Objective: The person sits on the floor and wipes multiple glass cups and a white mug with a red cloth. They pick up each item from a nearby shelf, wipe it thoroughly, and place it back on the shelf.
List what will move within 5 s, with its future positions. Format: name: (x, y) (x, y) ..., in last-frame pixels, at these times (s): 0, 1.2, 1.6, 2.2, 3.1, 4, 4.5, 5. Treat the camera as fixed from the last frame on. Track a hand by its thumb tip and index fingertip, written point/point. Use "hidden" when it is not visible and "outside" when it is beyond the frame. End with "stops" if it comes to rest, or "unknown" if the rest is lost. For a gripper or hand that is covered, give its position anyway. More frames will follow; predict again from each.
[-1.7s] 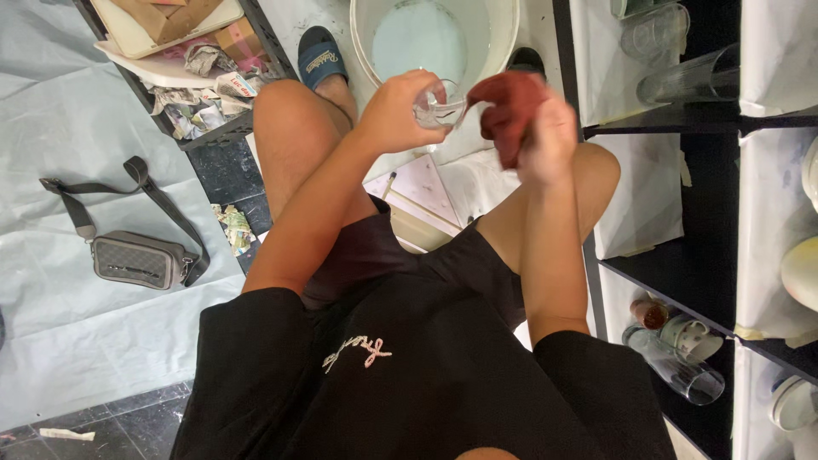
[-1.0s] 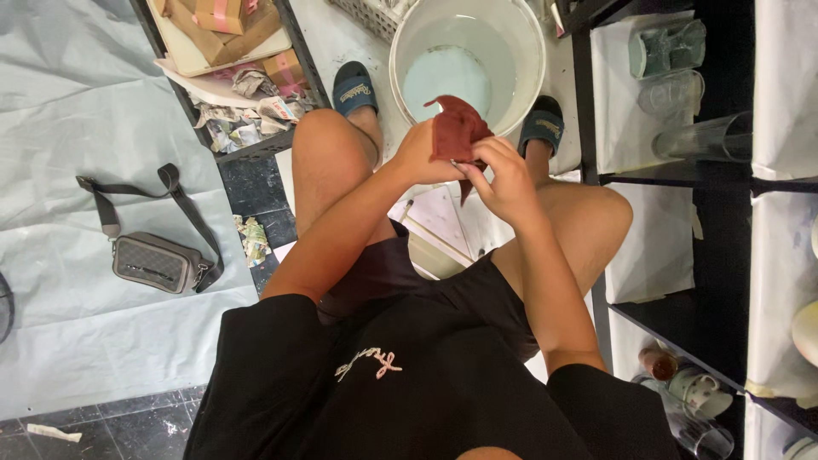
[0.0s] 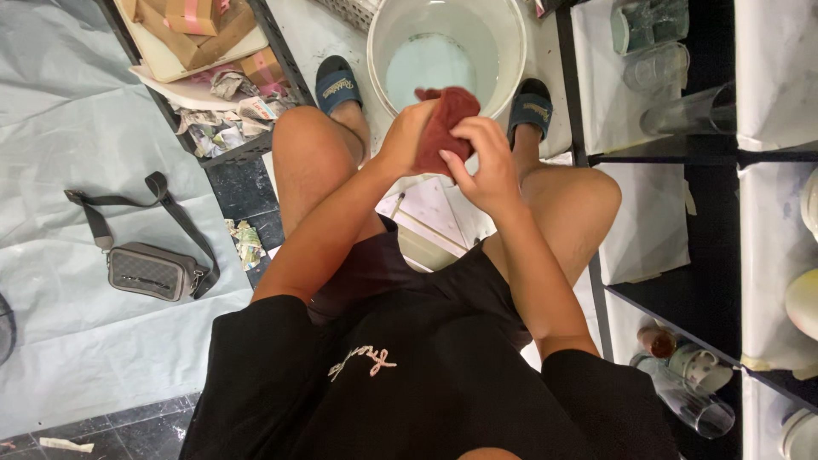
red cloth: (445, 128) (487, 142) (428, 157) (484, 120) (423, 136) (514, 149) (500, 154) (454, 146)
small clear faceted glass: hidden (421, 129) (411, 123) (396, 106) hidden hidden (469, 135) hidden
left hand: (457, 157)/(451, 118) (394, 77)/(409, 77) (410, 105)/(418, 83) (361, 64)/(392, 65) (436, 130)/(450, 112) (496, 183)/(496, 158) (479, 123)/(482, 118) (471, 127)/(478, 106)
right hand: (440, 157)/(454, 137) (425, 164)/(420, 148) (419, 185)/(413, 145) (556, 93)/(542, 75) (435, 167)/(471, 91) (506, 173)/(517, 139) (493, 171)/(504, 135) (435, 178)/(429, 152)

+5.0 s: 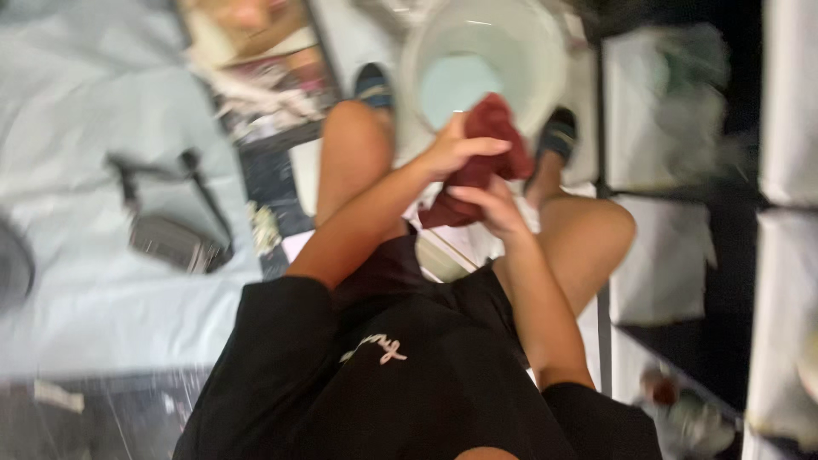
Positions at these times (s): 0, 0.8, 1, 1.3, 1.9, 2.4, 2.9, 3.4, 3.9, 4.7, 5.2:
red cloth: (481, 160) (478, 131) (484, 132) (461, 185) (468, 149) (460, 145) (492, 162) (456, 139) (474, 154) (477, 167) (475, 149)
left hand: (500, 143)/(508, 125) (493, 140)/(488, 114) (498, 134)/(486, 111) (467, 167)/(488, 147) (486, 166)/(483, 142) (450, 108)/(450, 99) (482, 149)/(481, 137) (426, 108)/(415, 81) (456, 124)/(457, 127) (467, 156)/(470, 140) (468, 134)/(472, 136)
right hand: (458, 189)/(454, 163) (449, 180)/(460, 171) (457, 180)/(467, 167) (464, 223)/(444, 192) (436, 194)/(441, 175) (470, 161)/(491, 140) (524, 176)/(530, 145) (506, 172)/(519, 160) (512, 163)/(523, 140) (498, 169)/(506, 152) (495, 161)/(504, 158)

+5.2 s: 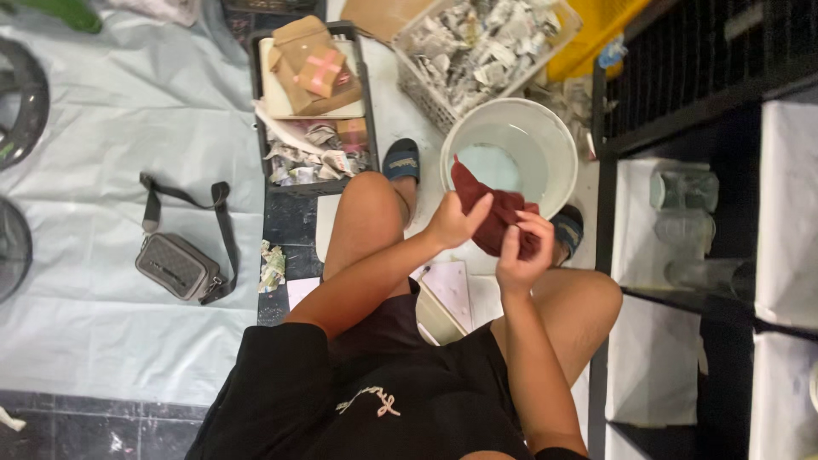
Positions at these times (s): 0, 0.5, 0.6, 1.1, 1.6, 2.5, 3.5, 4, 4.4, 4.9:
red cloth: (495, 215) (485, 212) (488, 211) (480, 215) (507, 239) (586, 366) (649, 446) (566, 398) (544, 360) (586, 303)
small clear faceted glass: hidden hidden hidden hidden hidden (589, 364) (559, 317) (634, 372) (602, 341) hidden
left hand: (489, 201)/(492, 203) (485, 216)/(491, 202) (483, 203)/(488, 194) (478, 197)/(476, 205) (522, 258)/(524, 233) (629, 408)/(663, 401) (555, 324)/(561, 327) (611, 388)/(660, 365) (593, 355)/(632, 324) (575, 337)/(605, 333)
right hand: (512, 227)/(521, 226) (521, 221)/(518, 210) (514, 225)/(519, 211) (491, 234)/(491, 227) (547, 245)/(523, 231) (629, 404)/(625, 352) outside (581, 369)/(638, 359) (590, 341)/(615, 339) (647, 290)/(664, 305)

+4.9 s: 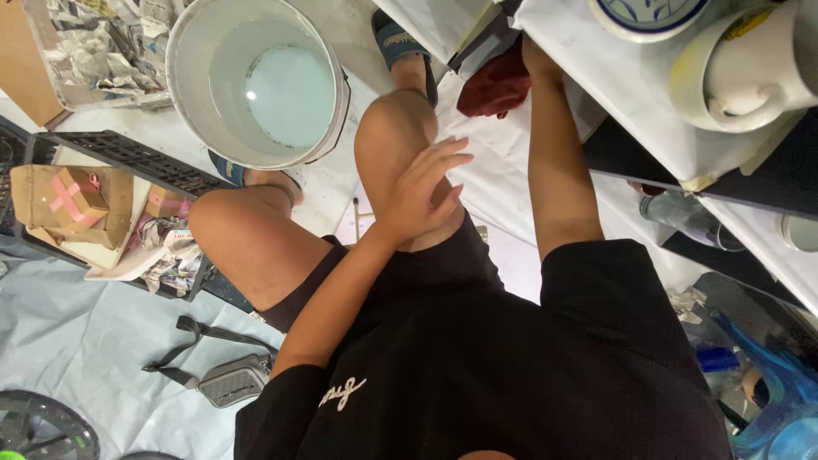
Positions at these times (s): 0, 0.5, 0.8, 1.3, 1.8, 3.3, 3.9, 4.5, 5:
red cloth: (495, 87) (495, 78) (509, 93) (352, 262) (206, 359) (204, 342) (389, 264) (431, 304) (393, 277)
tall clear beer glass: hidden hidden outside outside outside outside outside outside (250, 35)
left hand: (458, 187)/(467, 159) (455, 190)/(469, 167) (453, 172)/(458, 154) (348, 245)/(341, 226) (195, 373)/(189, 357) (199, 449)/(171, 438) (338, 105)/(336, 58) outside (204, 91)/(197, 34)
right hand: (522, 6)/outside (523, 4)/outside (521, 74)/(547, 27) (360, 286)/(328, 271) (230, 327)/(220, 326) (274, 276)/(252, 284) (356, 278)/(334, 258) (366, 294)/(351, 250) (337, 278)/(322, 264)

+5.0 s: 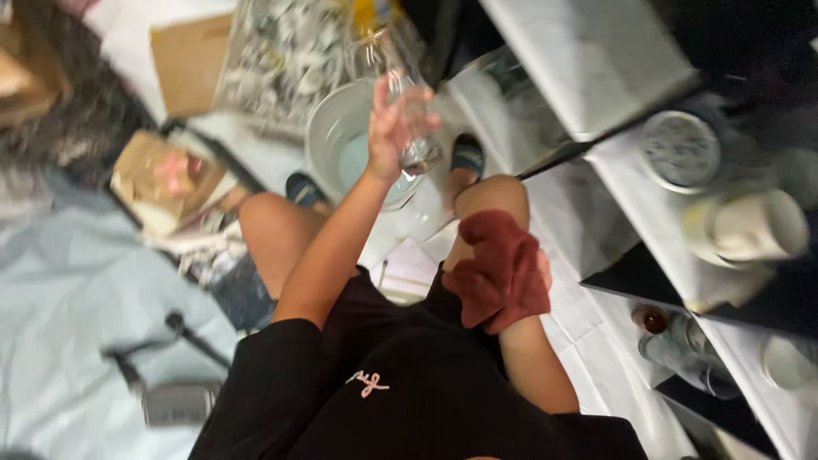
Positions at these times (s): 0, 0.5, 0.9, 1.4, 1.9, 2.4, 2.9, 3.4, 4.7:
red cloth: (496, 271) (436, 227) (411, 220) (441, 203) (352, 149) (331, 207) (332, 216) (368, 229) (346, 224)
tall clear beer glass: (399, 100) (363, 164) (326, 141) (343, 134) (300, 149) (284, 189) (264, 209) (317, 176) (314, 170)
left hand: (392, 113)/(396, 82) (347, 151)/(378, 158) (342, 141)/(337, 131) (366, 129)/(349, 106) (292, 137)/(332, 119) (267, 184)/(304, 164) (320, 214)/(291, 172) (316, 193)/(355, 167) (277, 180)/(328, 137)
right hand: (447, 260)/(451, 241) (396, 242)/(389, 231) (399, 189)/(387, 179) (495, 179)/(435, 164) (376, 197)/(347, 161) (355, 201)/(350, 180) (351, 186)/(310, 175) (399, 197)/(369, 190) (375, 228)/(336, 220)

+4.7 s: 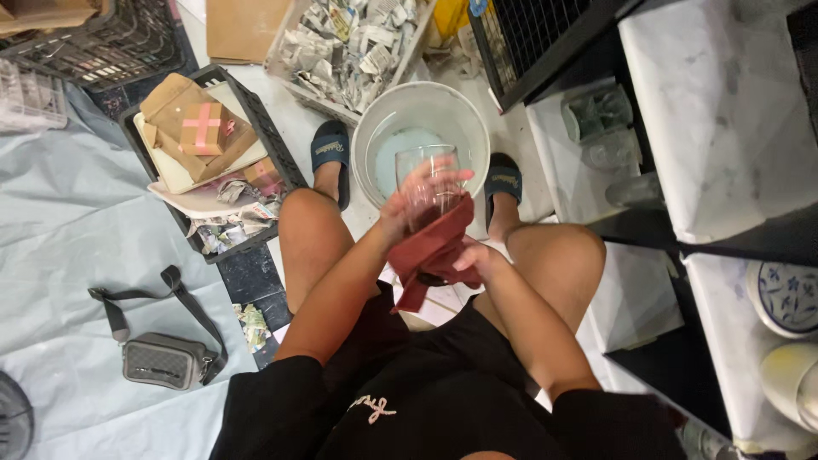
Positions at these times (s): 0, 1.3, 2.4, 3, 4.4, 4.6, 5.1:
red cloth: (431, 249) (450, 251) (464, 222) (495, 212) (439, 232) (438, 238) (518, 191)
tall clear beer glass: (429, 198) (431, 200) (444, 189) (442, 199) (424, 183) (426, 186) (413, 186)
left hand: (393, 201)/(447, 163) (429, 227)/(441, 162) (453, 221)/(443, 151) (456, 210)/(437, 167) (451, 211)/(462, 188) (448, 208)/(454, 180) (411, 192)/(404, 134)
right hand: (462, 264)/(419, 239) (432, 255)/(427, 219) (424, 237)/(435, 198) (445, 226)/(459, 191) (457, 230)/(442, 218) (469, 246)/(444, 229) (542, 174)/(541, 158)

